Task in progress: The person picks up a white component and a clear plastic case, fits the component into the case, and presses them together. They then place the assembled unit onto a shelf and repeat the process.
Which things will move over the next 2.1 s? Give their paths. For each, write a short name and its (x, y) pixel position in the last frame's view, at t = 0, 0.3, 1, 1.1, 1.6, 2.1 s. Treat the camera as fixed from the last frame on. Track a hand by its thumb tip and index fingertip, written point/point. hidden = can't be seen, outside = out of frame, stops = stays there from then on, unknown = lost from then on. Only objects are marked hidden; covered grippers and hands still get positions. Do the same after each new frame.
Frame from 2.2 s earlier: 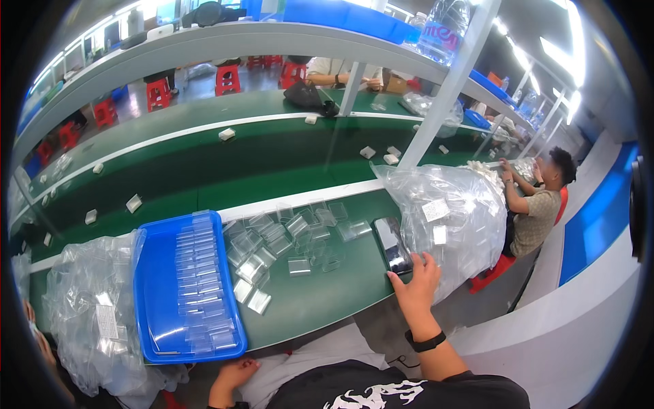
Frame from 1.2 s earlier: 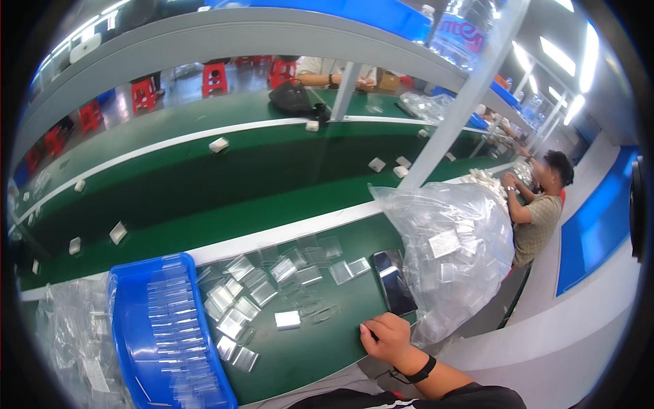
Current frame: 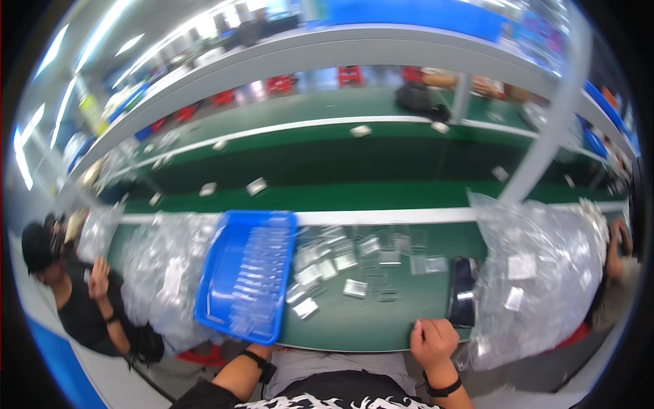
right hand: (419, 324)/(420, 326) (420, 322)/(421, 322) outside/(343, 249) unknown

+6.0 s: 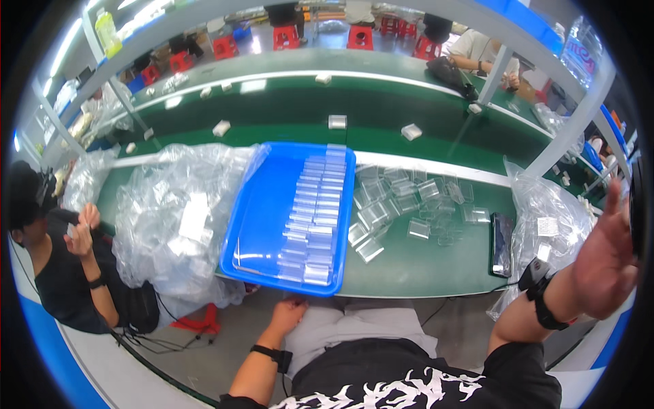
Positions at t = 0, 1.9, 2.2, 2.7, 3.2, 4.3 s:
left hand: (306, 304)/(306, 307) (321, 256)/(315, 266) (316, 267)/(311, 278) (313, 295)/(310, 310) (317, 297)/(309, 313) (314, 296)/(312, 306)

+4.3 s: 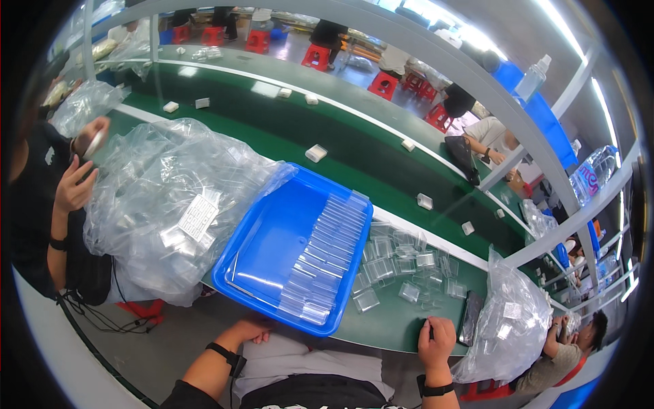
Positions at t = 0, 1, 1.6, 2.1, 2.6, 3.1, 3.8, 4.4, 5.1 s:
white rectangular component with wires: (284, 92) (284, 92) (308, 95) (364, 119) (526, 315) (512, 331) (433, 340) (463, 324) (463, 321)
left hand: (277, 323)/(271, 332) (259, 287)/(256, 287) (213, 279)/(209, 272) (288, 331)/(287, 321) (433, 393)/(445, 355) (418, 386)/(423, 353) (412, 351)/(420, 335) (425, 374)/(429, 332) (427, 379)/(427, 360)
right hand: (429, 324)/(430, 321) (314, 114)/(302, 92) (309, 116)/(305, 103) (353, 133)/(357, 114) (516, 271)/(503, 237) (437, 321)/(471, 290) (422, 366)/(447, 326) (460, 334)/(467, 319) (441, 325)/(462, 308)

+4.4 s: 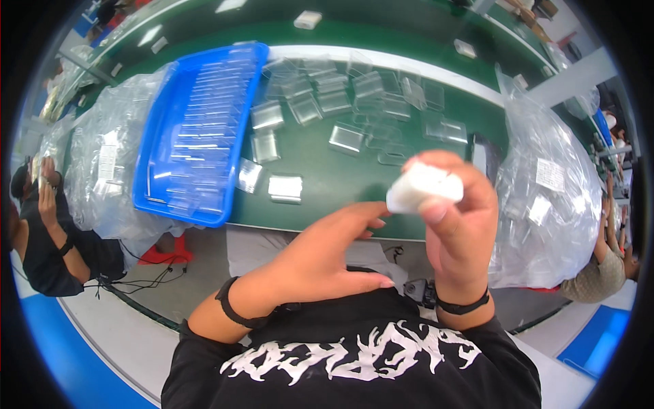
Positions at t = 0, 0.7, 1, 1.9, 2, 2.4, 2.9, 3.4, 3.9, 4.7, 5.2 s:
white rectangular component with wires: (424, 189) (400, 184) (435, 204) (354, 259) (348, 261) (332, 262) (325, 248) (313, 242) (310, 248) (312, 259) (327, 244)
clear plastic case: (285, 188) (285, 188) (290, 203) (307, 254) (303, 255) (292, 257) (303, 248) (302, 251) (298, 259) (284, 270) (292, 257)
left hand: (385, 279)/(386, 203) (399, 285)/(403, 250) (296, 215)/(303, 183) (301, 267)/(314, 219) (297, 266)/(308, 217) (293, 273)/(302, 225) (319, 273)/(315, 219) (324, 257)/(304, 223) (319, 265)/(303, 231) (313, 280)/(288, 243) (322, 267)/(290, 243)
right hand: (414, 214)/(428, 178) (382, 191)/(405, 154) (423, 220)/(435, 180) (342, 258)/(341, 244) (339, 261)/(335, 248) (330, 261)/(324, 249) (339, 244)/(325, 227) (334, 245)/(318, 225) (334, 259)/(322, 244) (331, 273)/(315, 258) (330, 261)/(328, 219)

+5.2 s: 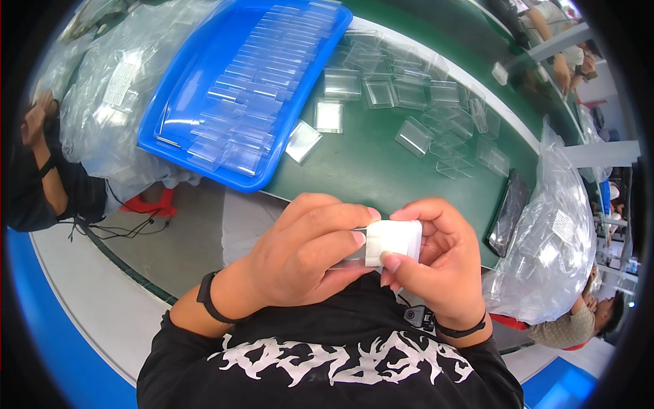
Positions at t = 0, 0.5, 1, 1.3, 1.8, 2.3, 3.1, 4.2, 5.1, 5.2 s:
white rectangular component with wires: (393, 243) (396, 241) (398, 226) (401, 225) (403, 229) (399, 235) (398, 273) (382, 249) (380, 261) (378, 259)
clear plastic case: (350, 251) (353, 244) (349, 228) (357, 231) (360, 231) (360, 241) (383, 272) (366, 248) (368, 261) (366, 258)
left hand: (366, 264)/(366, 237) (368, 267)/(373, 219) (360, 271)/(364, 200) (366, 262)/(383, 194) (368, 266)/(383, 199) (366, 264)/(384, 216) (352, 283)/(385, 278) (374, 272)/(377, 224) (373, 277)/(379, 242) (371, 276)/(379, 242)
right hand: (386, 261)/(391, 215) (392, 254)/(402, 210) (394, 263)/(403, 222) (399, 247)/(396, 197) (402, 249)/(399, 204) (410, 258)/(402, 223) (400, 286)/(403, 259) (404, 279)/(406, 251) (400, 278)/(404, 252) (399, 280)/(398, 253)

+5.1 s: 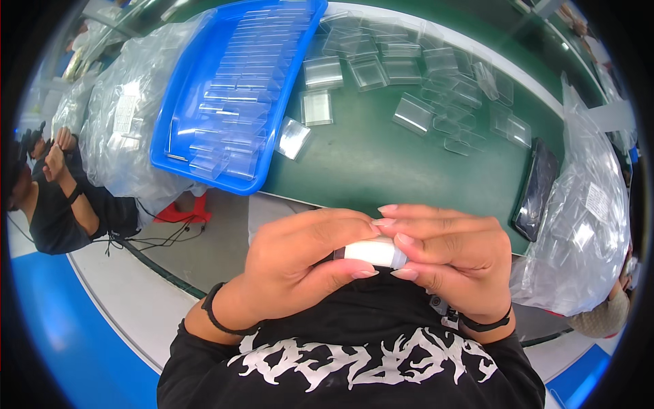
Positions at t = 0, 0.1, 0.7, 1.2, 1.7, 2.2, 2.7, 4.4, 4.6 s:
white rectangular component with wires: (373, 253) (370, 250) (357, 214) (377, 245) (374, 248) (344, 208) (356, 230) stops
clear plastic case: (360, 253) (357, 250) (347, 222) (372, 254) (371, 256) (342, 219) (355, 240) stops
left hand: (368, 269)/(372, 232) (367, 268)/(371, 231) (357, 242)/(356, 219) (357, 289)/(362, 234) (358, 302)/(357, 213) (316, 230)/(317, 152) (345, 275)/(345, 190) (347, 270)/(317, 198) (349, 260)/(320, 194)
right hand: (398, 270)/(395, 242) (396, 273)/(389, 244) (375, 274)/(415, 208) (380, 278)/(392, 215) (381, 274)/(387, 216) (366, 240)/(374, 166) (371, 261)/(375, 196) (365, 265)/(375, 209) (365, 266)/(371, 234)

